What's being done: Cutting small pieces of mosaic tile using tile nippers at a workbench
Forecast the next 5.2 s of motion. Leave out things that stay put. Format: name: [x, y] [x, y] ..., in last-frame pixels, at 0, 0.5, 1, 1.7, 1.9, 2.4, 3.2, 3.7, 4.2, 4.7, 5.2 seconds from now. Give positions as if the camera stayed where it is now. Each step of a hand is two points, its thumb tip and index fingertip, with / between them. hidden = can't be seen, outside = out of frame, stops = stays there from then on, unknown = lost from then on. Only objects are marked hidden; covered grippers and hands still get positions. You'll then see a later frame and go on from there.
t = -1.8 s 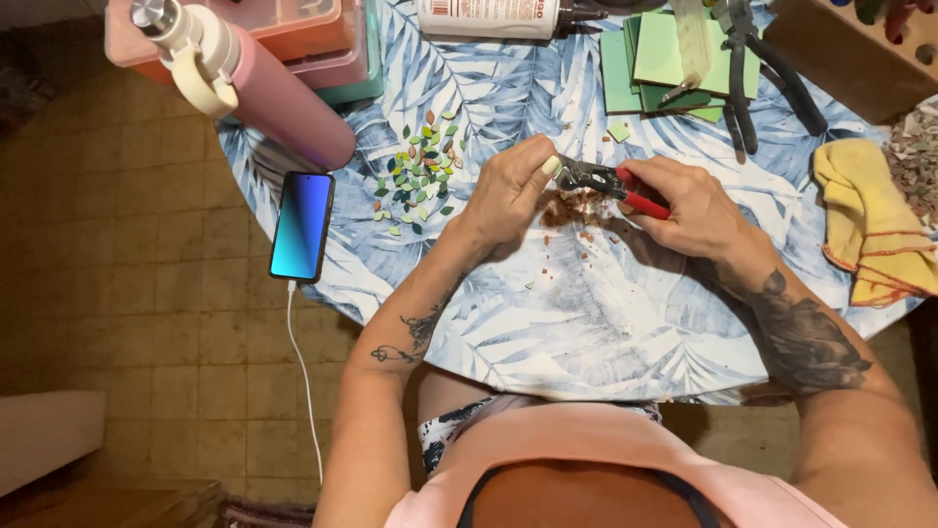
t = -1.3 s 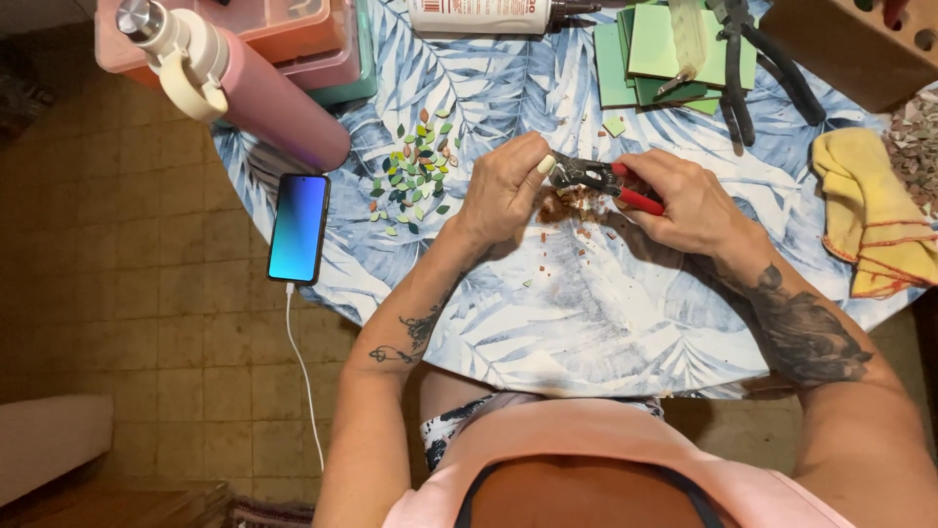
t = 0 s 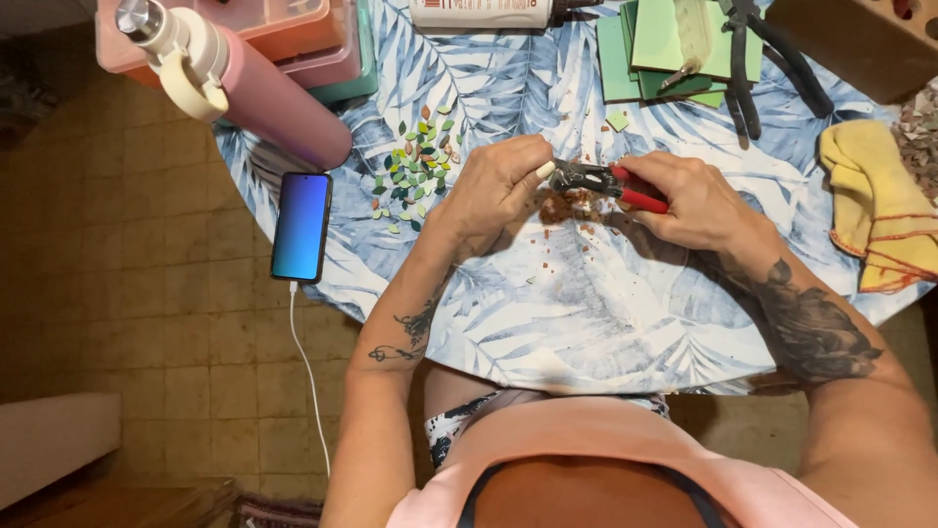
red-handled tile nippers: [608, 182] [613, 170] [612, 173] [610, 171] [612, 169] [616, 173] [649, 139] [702, 83] [684, 94] [611, 171] [610, 174]
small green tile chip: [554, 167] [559, 151] [558, 154] [556, 150] [557, 152] [559, 154] [558, 149] [556, 141] [554, 140] [548, 145] [553, 153]
left hand: [548, 164]/[542, 180] [551, 152]/[551, 169] [546, 151]/[551, 175] [546, 149]/[546, 171] [551, 153]/[548, 173] [547, 149]/[548, 176] [542, 143]/[554, 168] [555, 170]/[559, 152] [545, 151]/[566, 150] [533, 135]/[540, 162] [546, 142]/[548, 162]
right hand: [637, 213]/[620, 168] [636, 207]/[627, 160] [637, 208]/[629, 163] [633, 208]/[624, 154] [631, 206]/[624, 155] [640, 202]/[631, 173] [645, 179]/[640, 154] [674, 121]/[655, 124] [662, 137]/[648, 130] [630, 205]/[619, 163] [630, 207]/[617, 162]

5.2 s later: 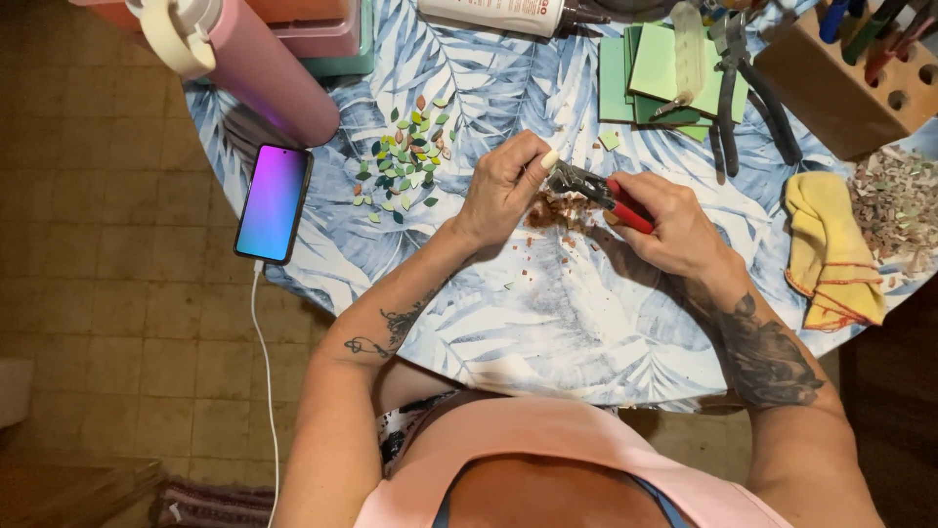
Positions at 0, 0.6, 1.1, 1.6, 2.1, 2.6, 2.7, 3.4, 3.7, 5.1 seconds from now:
red-handled tile nippers: [601, 192] [601, 195] [601, 194] [601, 192] [633, 162] [643, 156] [645, 150] [646, 140] [644, 138] [719, 114]
left hand: [549, 154]/[547, 174] [546, 156]/[545, 178] [543, 158]/[544, 180] [542, 155]/[543, 176] [545, 155]/[546, 178] [543, 158]/[541, 166] [520, 159]/[517, 159] [357, 171]/[350, 182] [366, 174]/[353, 176] [594, 139]/[612, 132]
right hand: [616, 227]/[609, 181] [618, 227]/[607, 181] [620, 220]/[612, 196] [621, 218]/[612, 188] [635, 205]/[631, 170] [635, 186]/[638, 166] [638, 185]/[639, 167] [638, 179]/[642, 177] [637, 177]/[640, 171] [696, 139]/[685, 134]

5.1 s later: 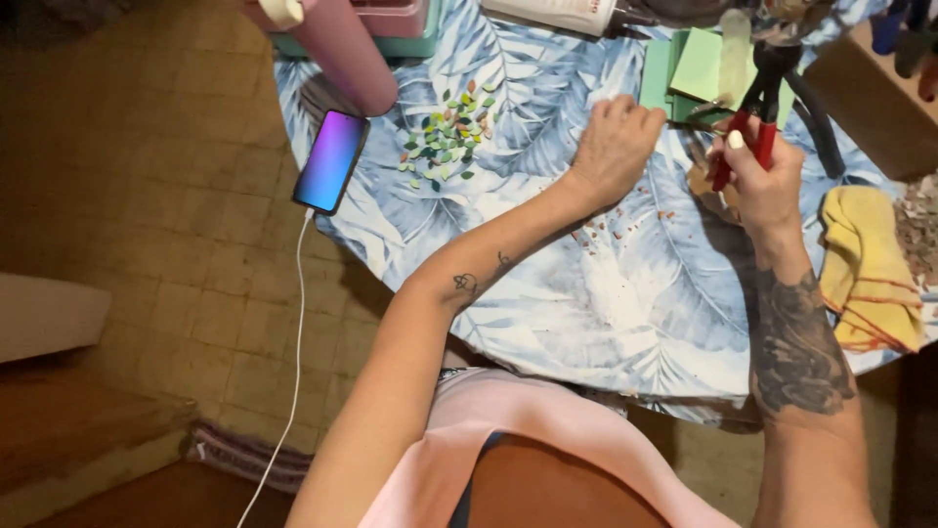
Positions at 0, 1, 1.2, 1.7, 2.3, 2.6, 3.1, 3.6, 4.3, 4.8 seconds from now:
red-handled tile nippers: [755, 111] [654, 150] [652, 152] [652, 155] [649, 160] [643, 163] [625, 165] [656, 139] [636, 162] [637, 168]
light green tile fragment: hidden [594, 139] [593, 141] [593, 142] [591, 143] [583, 149] [572, 151] [585, 158] [580, 129] [586, 134]
left hand: [632, 133]/[651, 127] [583, 142]/[592, 134] [580, 145]/[591, 134] [582, 145]/[591, 132] [580, 147]/[589, 135] [566, 117]/[586, 122] [555, 125]/[587, 126] [575, 181]/[599, 136] [572, 141]/[590, 110] [580, 146]/[592, 118]
right hand: [729, 134]/[720, 131] [664, 176]/[675, 160] [664, 179]/[670, 161] [669, 182]/[668, 161] [668, 199]/[667, 157] [661, 196]/[663, 163] [656, 186]/[665, 181] [676, 164]/[682, 149] [644, 186]/[647, 181] [638, 192]/[640, 174]

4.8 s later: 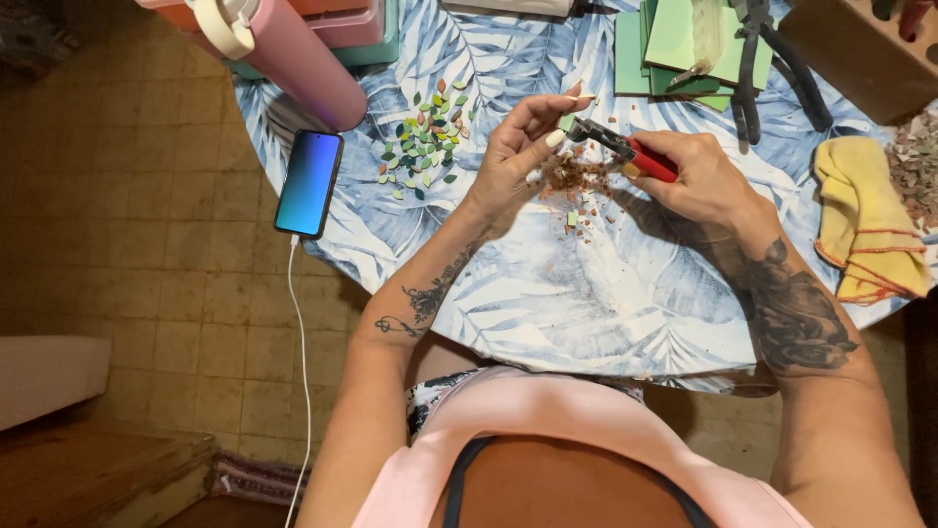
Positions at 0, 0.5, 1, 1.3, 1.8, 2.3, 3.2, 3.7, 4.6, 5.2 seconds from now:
light green tile fragment: [567, 123] [566, 127] [564, 129] [563, 132] [566, 129] [558, 134] [556, 137] [554, 131] [556, 136] [553, 147]
left hand: [563, 137]/[571, 106] [560, 139]/[571, 109] [555, 137]/[575, 112] [557, 139]/[575, 112] [555, 141]/[576, 107] [551, 137]/[552, 150] [541, 132]/[555, 151] [546, 132]/[549, 151] [545, 134]/[550, 152] [541, 147]/[551, 155]
right hand: [627, 173]/[627, 154] [629, 177]/[623, 145] [629, 177]/[624, 141] [629, 177]/[626, 141] [634, 177]/[629, 149] [635, 189]/[626, 145] [634, 191]/[626, 155] [624, 182]/[619, 146] [638, 184]/[632, 158] [631, 195]/[621, 149]

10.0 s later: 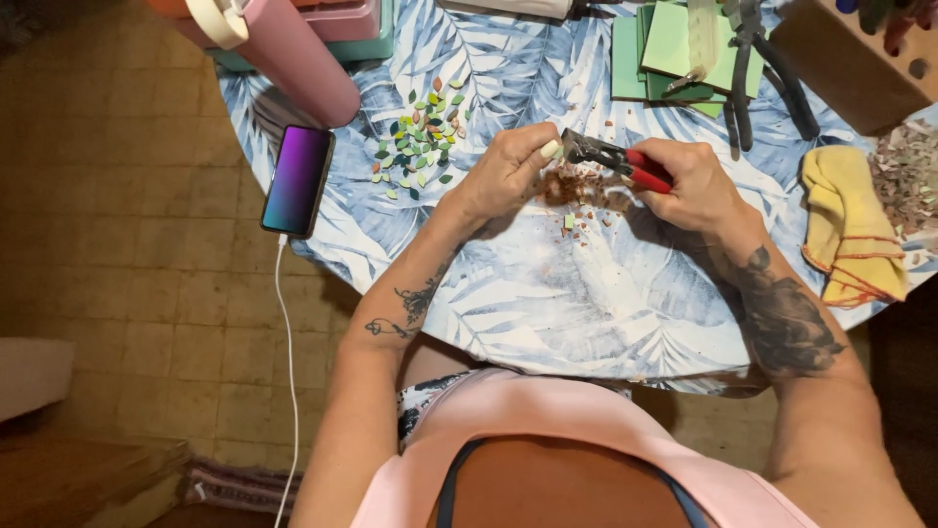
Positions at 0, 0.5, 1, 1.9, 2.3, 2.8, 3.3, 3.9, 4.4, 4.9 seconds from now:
red-handled tile nippers: [617, 158] [607, 156] [610, 156] [597, 175] [599, 173] [600, 173] [602, 178] [601, 179] [610, 162] [604, 163]
left hand: [554, 148]/[553, 165] [547, 130]/[545, 151] [550, 139]/[547, 160] [544, 141]/[532, 155] [546, 142]/[541, 156] [550, 142]/[545, 155] [550, 147]/[546, 160] [549, 151]/[554, 157] [552, 145]/[554, 155] [547, 140]/[552, 159]
right hand: [637, 192]/[630, 162] [626, 194]/[618, 148] [629, 194]/[620, 149] [610, 201]/[605, 161] [617, 211]/[607, 158] [619, 210]/[607, 158] [619, 213]/[607, 162] [621, 213]/[606, 164] [630, 198]/[619, 154] [631, 201]/[620, 155]

